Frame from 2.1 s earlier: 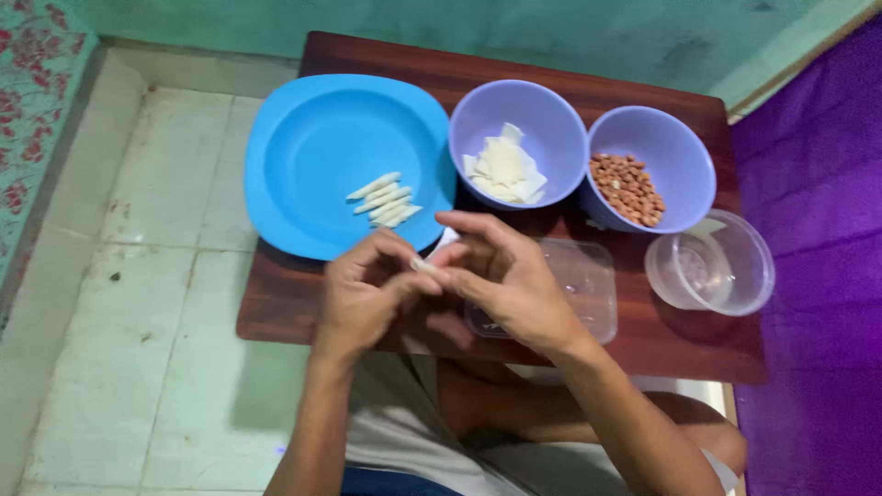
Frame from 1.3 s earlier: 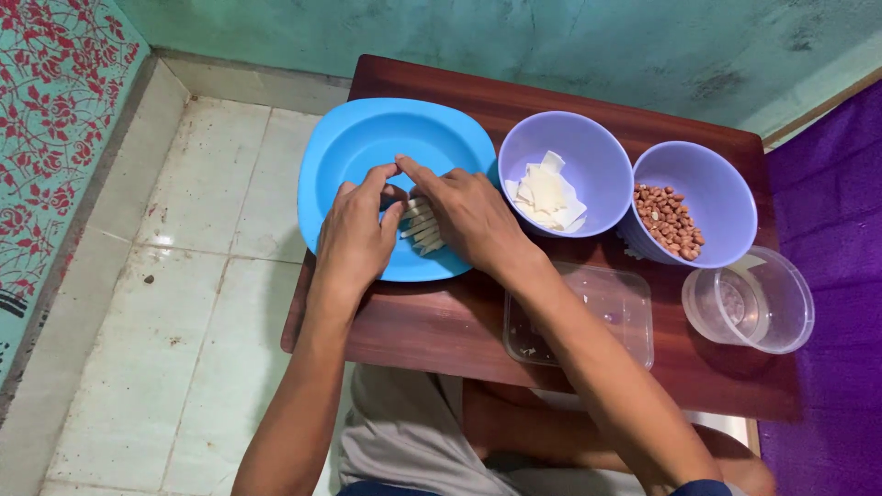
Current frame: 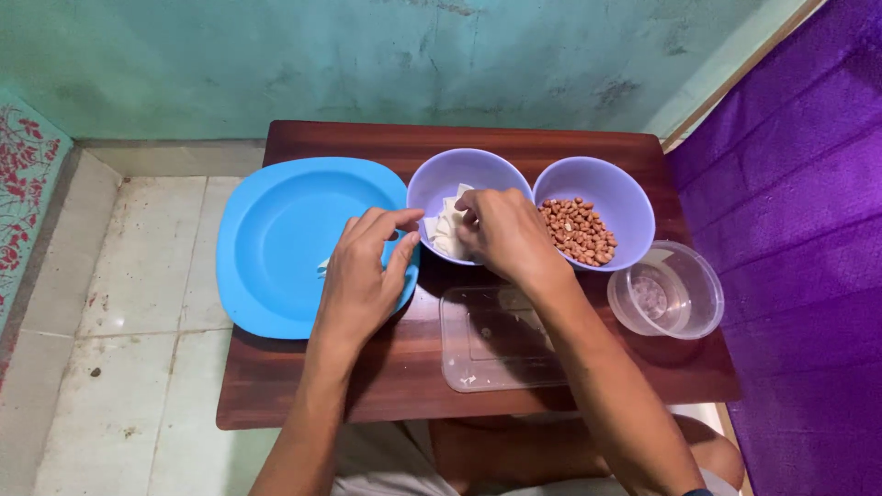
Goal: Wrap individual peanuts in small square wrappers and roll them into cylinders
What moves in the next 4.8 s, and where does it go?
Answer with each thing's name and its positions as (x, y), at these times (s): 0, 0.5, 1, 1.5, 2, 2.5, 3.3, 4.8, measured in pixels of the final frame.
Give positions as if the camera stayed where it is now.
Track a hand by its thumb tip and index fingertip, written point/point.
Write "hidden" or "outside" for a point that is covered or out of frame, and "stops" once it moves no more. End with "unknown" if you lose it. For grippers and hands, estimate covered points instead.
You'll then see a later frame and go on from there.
small square white wrapper: hidden (493, 207) (607, 352) (642, 383) (631, 379) (639, 391) (659, 402) outside
left hand: (415, 238)/(425, 216) (453, 254)/(461, 233) (614, 353)/(611, 337) (645, 378)/(640, 375) (628, 373)/(611, 372) (635, 389)/(620, 386) (654, 398)/(647, 397) outside/(838, 494)
right hand: (463, 230)/(459, 216) (520, 216)/(502, 192) (635, 360)/(639, 328) (651, 384)/(669, 358) (644, 383)/(663, 357) (644, 386)/(662, 360) (665, 399)/(685, 379) outside

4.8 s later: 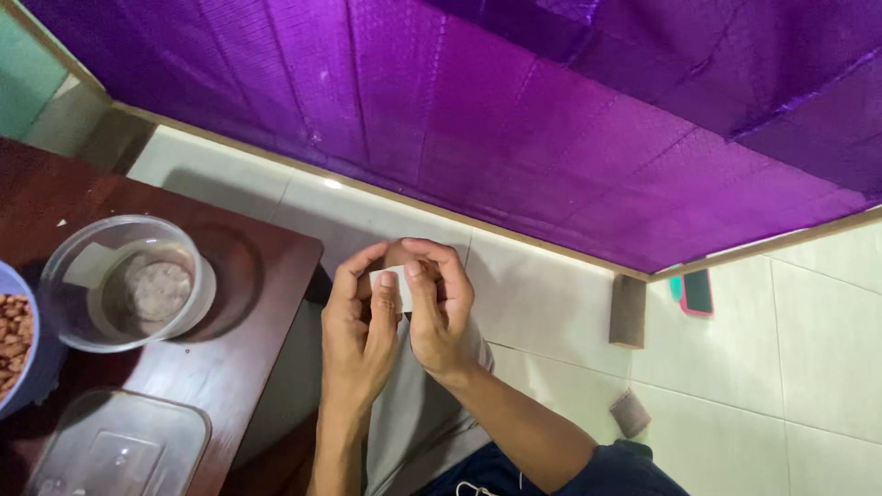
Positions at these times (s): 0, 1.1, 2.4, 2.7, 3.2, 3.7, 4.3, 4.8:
small square white wrapper: (393, 288) (366, 280) (365, 292) (358, 308) (369, 304) (376, 298) (360, 299) (351, 302)
left hand: (385, 276)/(387, 250) (348, 301)/(302, 256) (347, 314)/(319, 279) (338, 316)/(320, 280) (343, 313)/(328, 282) (354, 311)/(332, 276) (331, 312)/(321, 274) (335, 312)/(307, 271)
right hand: (414, 266)/(408, 247) (368, 281)/(373, 246) (356, 293)/(359, 256) (355, 302)/(347, 272) (373, 298)/(354, 273) (380, 293)/(368, 266) (351, 294)/(340, 274) (347, 293)/(338, 264)

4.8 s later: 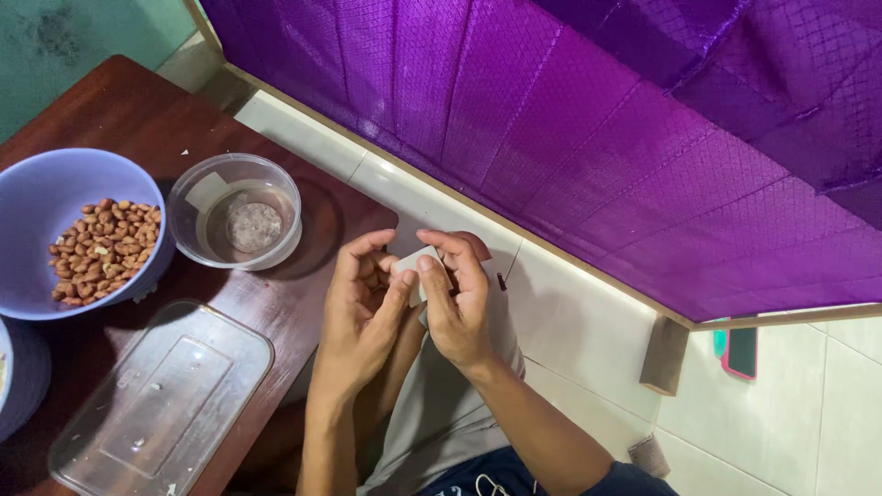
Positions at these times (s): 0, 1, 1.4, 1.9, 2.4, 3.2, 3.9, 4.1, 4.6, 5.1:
small square white wrapper: (418, 273) (309, 294) (212, 358) (174, 407) (152, 409) (96, 436) (89, 440) stops
left hand: (407, 276)/(390, 233) (307, 294)/(273, 260) (203, 356)/(143, 330) (168, 399)/(108, 373) (136, 429)/(77, 400) (96, 445)/(77, 418) (59, 320)/(63, 292) (66, 323)/(63, 287) (56, 321)/(54, 283) (53, 321)/(49, 287)
right hand: (426, 258)/(422, 231) (321, 268)/(314, 238) (232, 331)/(227, 295) (197, 375)/(183, 342) (181, 371)/(173, 353) (145, 397)/(149, 395) (113, 288)/(86, 271) (115, 245)/(102, 245) (144, 241)/(141, 245) (123, 253)/(117, 243)

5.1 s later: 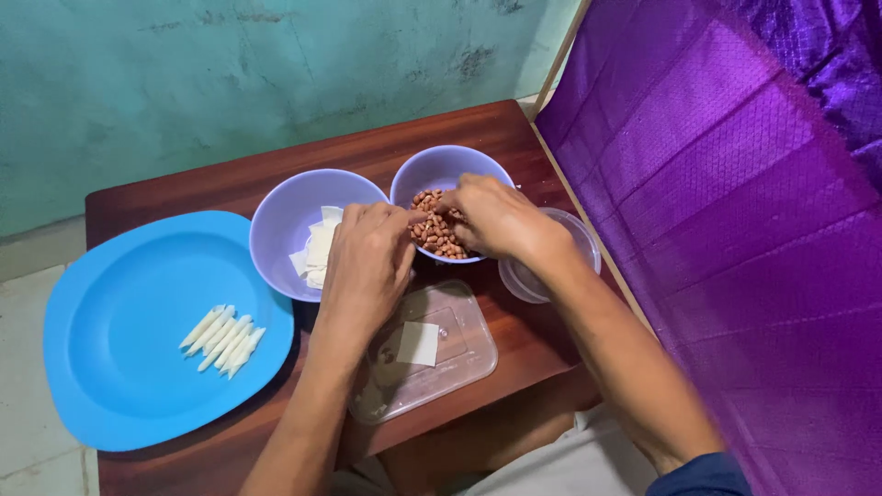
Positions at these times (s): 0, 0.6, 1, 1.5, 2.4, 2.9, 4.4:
small square white wrapper: (418, 343) (418, 343) (418, 343) (424, 339) (422, 337) (425, 338) (460, 360)
left hand: (409, 245)/(424, 225) (410, 242)/(424, 221) (440, 292)/(447, 271) (424, 360)/(426, 355) (434, 358)/(430, 353) (430, 357)/(429, 353) (445, 363)/(452, 355)
right hand: (454, 226)/(450, 215) (461, 206)/(449, 200) (470, 308)/(462, 317) (441, 354)/(434, 357) (439, 352)/(435, 351) (441, 354)/(434, 351) (461, 361)/(466, 354)

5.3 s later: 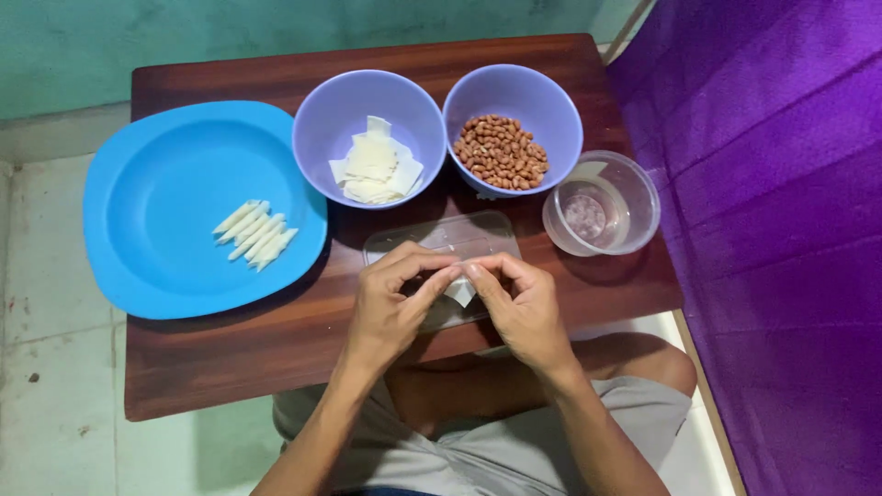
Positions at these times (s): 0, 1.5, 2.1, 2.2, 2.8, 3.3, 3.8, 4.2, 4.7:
small square white wrapper: (460, 287) (461, 294) (457, 271) (459, 271) (461, 265) (461, 263) (461, 264) (465, 263) (530, 281)
left hand: (458, 269)/(462, 262) (456, 282)/(442, 285) (436, 261)/(436, 254) (430, 263)/(433, 255) (462, 295)/(461, 286) (462, 292)/(459, 289) (457, 289)/(454, 290) (456, 294)/(461, 279) (474, 289)/(481, 276)
right hand: (468, 263)/(458, 267) (458, 281)/(457, 281) (462, 258)/(456, 250) (476, 242)/(467, 225) (492, 244)/(482, 236) (473, 281)/(464, 277) (480, 282)/(468, 280) (470, 287)/(463, 276) (544, 281)/(544, 274)

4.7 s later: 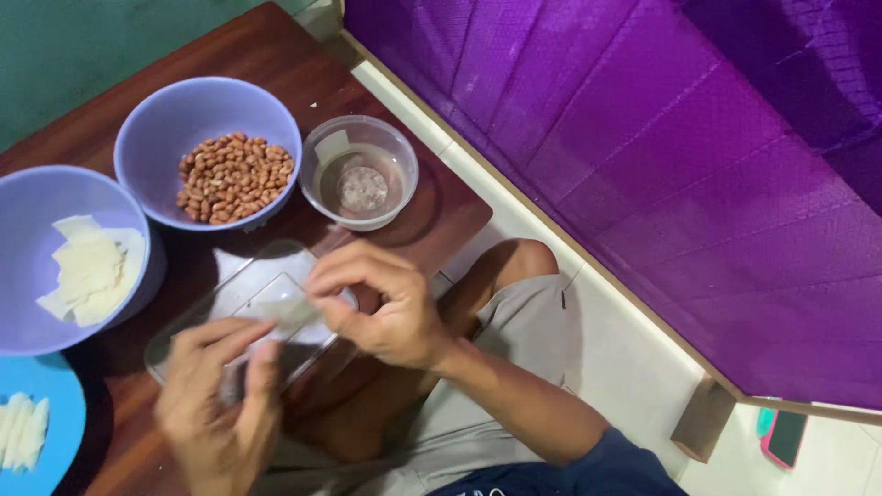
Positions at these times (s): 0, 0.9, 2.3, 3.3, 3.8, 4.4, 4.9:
small square white wrapper: (292, 311) (405, 265) (391, 264) (246, 328) stops
left hand: (265, 343)/(268, 324) (400, 274)/(405, 247) (386, 295)/(388, 275) (256, 357)/(257, 351) (264, 352)/(264, 352) (256, 353)/(257, 348) (256, 348)/(259, 350)
right hand: (315, 299)/(313, 291) (420, 264)/(416, 252) (404, 288)/(402, 273) (274, 343)/(245, 343) (270, 339)/(258, 350) (282, 338)/(263, 341) (275, 338)/(263, 341)

